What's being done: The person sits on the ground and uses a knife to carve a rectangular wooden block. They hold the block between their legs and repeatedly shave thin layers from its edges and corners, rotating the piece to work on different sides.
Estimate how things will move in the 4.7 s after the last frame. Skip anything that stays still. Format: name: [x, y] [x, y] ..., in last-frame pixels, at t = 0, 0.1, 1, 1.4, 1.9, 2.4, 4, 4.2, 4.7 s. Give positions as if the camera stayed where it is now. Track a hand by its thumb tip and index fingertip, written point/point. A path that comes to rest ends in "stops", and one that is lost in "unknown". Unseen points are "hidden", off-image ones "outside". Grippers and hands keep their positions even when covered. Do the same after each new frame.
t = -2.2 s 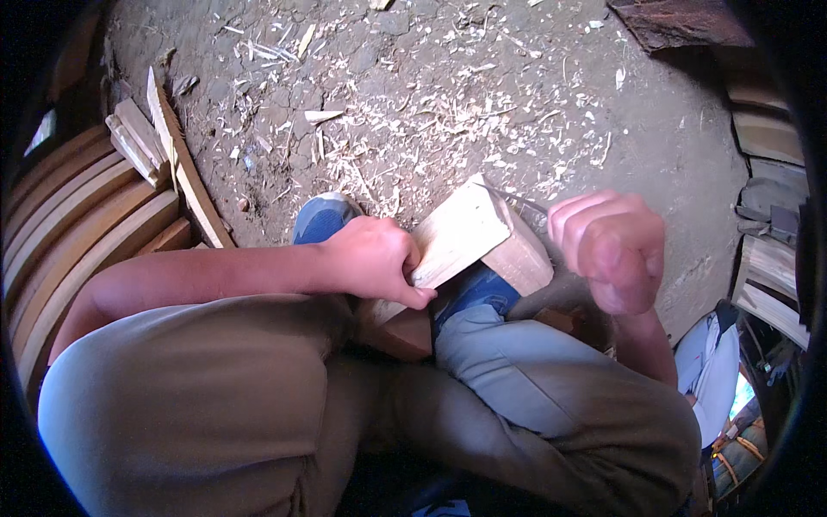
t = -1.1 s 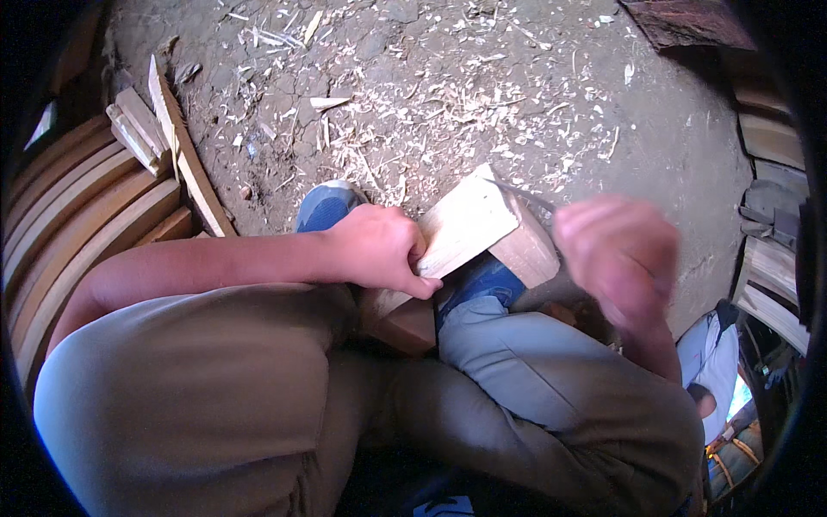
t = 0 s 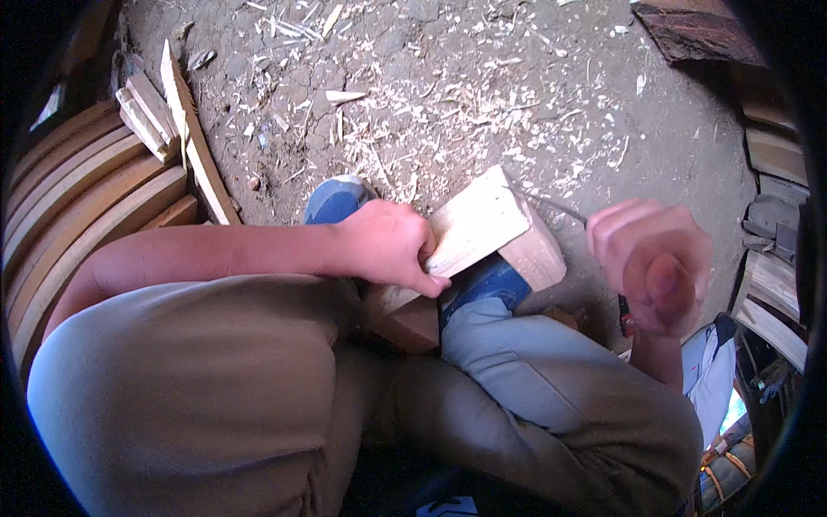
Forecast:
carving knife: [569, 211] [545, 194] [535, 195] [520, 190] [552, 207] [553, 208] [574, 219] [574, 225] [547, 200]
right hand: [621, 262]/[622, 273] [633, 228]/[621, 255] [595, 273]/[602, 273] [547, 238]/[567, 246] [628, 268]/[624, 282] [597, 260]/[596, 273] [631, 287]/[629, 295] [632, 277]/[627, 291] [604, 270]/[600, 290]

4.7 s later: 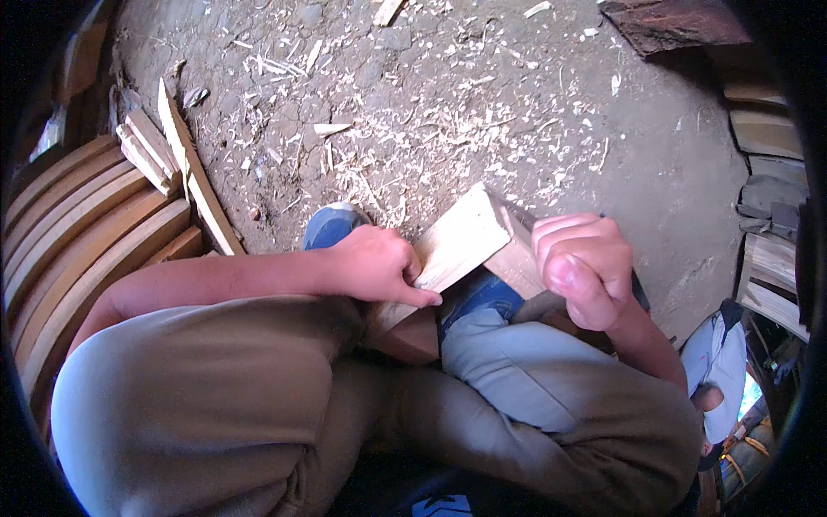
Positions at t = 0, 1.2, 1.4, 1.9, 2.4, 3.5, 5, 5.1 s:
carving knife: [525, 215] [549, 226] [554, 231] [563, 232] [561, 230] [574, 232] [535, 219] [548, 229]
right hand: [581, 278]/[585, 296] [638, 250]/[623, 284] [643, 269]/[625, 294] [680, 264]/[649, 300] [684, 195]/[656, 230] [605, 267]/[620, 269] [556, 228]/[583, 253] [570, 238]/[601, 265]

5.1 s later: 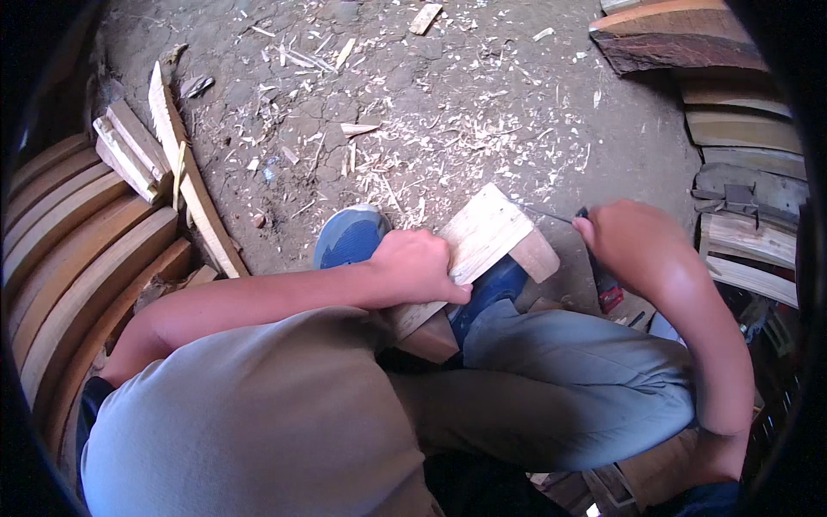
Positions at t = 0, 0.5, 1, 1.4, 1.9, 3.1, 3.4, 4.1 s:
carving knife: [560, 218] [553, 211] [537, 207] [545, 210] [541, 212] [538, 207] stops
right hand: [581, 224]/[602, 243] [577, 217]/[599, 235] [558, 211]/[581, 226] [556, 215]/[579, 230] [553, 215]/[573, 229] [564, 225]/[567, 232] [556, 223]/[573, 228] [570, 218]/[571, 222]

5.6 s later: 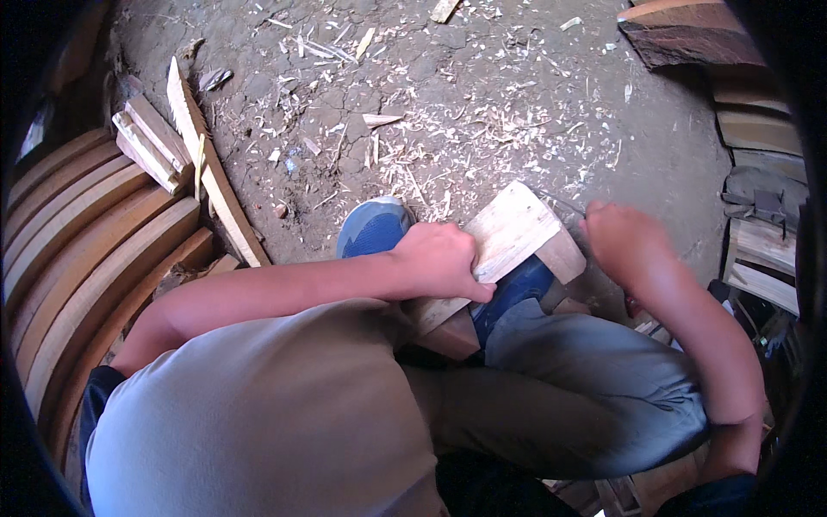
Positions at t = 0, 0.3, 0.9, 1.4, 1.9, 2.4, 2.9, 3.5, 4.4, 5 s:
carving knife: [574, 209] [572, 200] [573, 204] [564, 194] [574, 203] [568, 196] [590, 188] [555, 197] [556, 207] [559, 204]
pale joined wooden block: [508, 235] [511, 236] [507, 235] [508, 236] [506, 237] [505, 236] [498, 236] [488, 236] stops
left hand: [489, 293]/[450, 276] [489, 291]/[450, 274] [487, 292]/[448, 275] [487, 292]/[447, 274] [484, 294]/[447, 276] [484, 293]/[445, 277] [478, 292]/[440, 278] [467, 292]/[436, 278] stops
right hand: [587, 223]/[601, 223] [586, 214]/[595, 216] [585, 218]/[601, 223] [578, 208]/[592, 213] [593, 216]/[603, 220] [585, 208]/[597, 209] [612, 204]/[617, 204] [570, 210]/[579, 221] [572, 222]/[579, 236] [576, 220]/[587, 230]

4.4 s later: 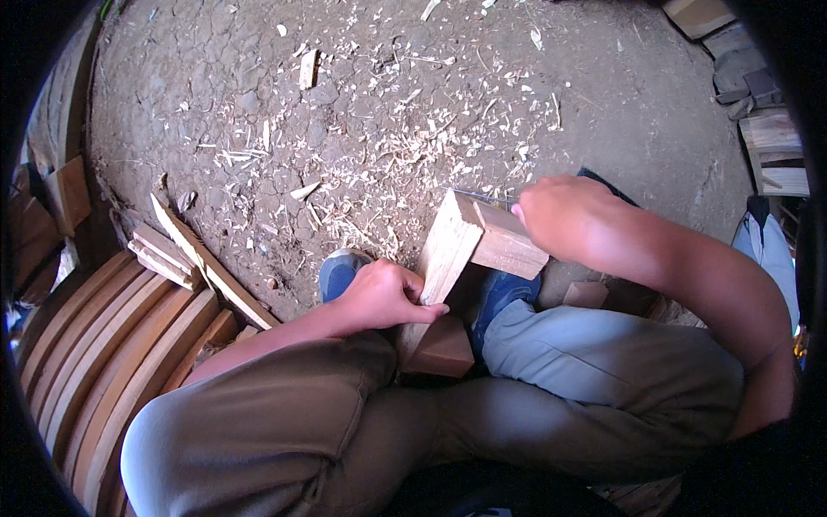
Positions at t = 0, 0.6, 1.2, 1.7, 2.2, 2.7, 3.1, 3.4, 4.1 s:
carving knife: [501, 200] [504, 196] [476, 196] [506, 198] [503, 181] [522, 184] [512, 213] [519, 202] [520, 208]
right hand: [521, 211]/[542, 220] [525, 207]/[548, 210] [534, 230]/[541, 233] [537, 213]/[549, 214] [551, 203]/[546, 193] [551, 193]/[580, 198] [544, 239]/[558, 242] [545, 202]/[572, 212] [537, 237]/[538, 235]

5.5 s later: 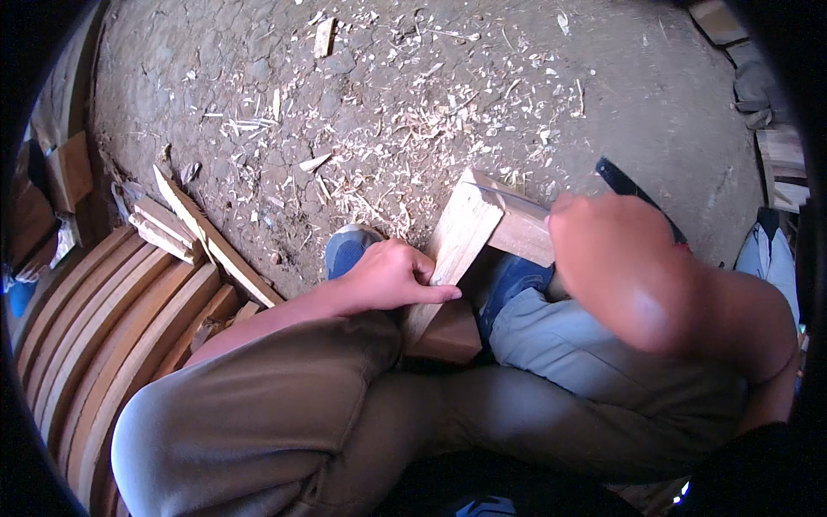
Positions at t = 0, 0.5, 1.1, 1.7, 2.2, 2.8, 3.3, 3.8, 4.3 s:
carving knife: [534, 206] [531, 201] [540, 203] [565, 204] [558, 212] [552, 207] [571, 217] [553, 206] [550, 200]
right hand: [574, 238]/[580, 243] [576, 245]/[584, 253] [580, 248]/[582, 235] [602, 236]/[612, 239] [591, 233]/[610, 241] [581, 231]/[600, 238] [592, 236]/[608, 245] [590, 239]/[598, 245] [593, 244]/[594, 245]

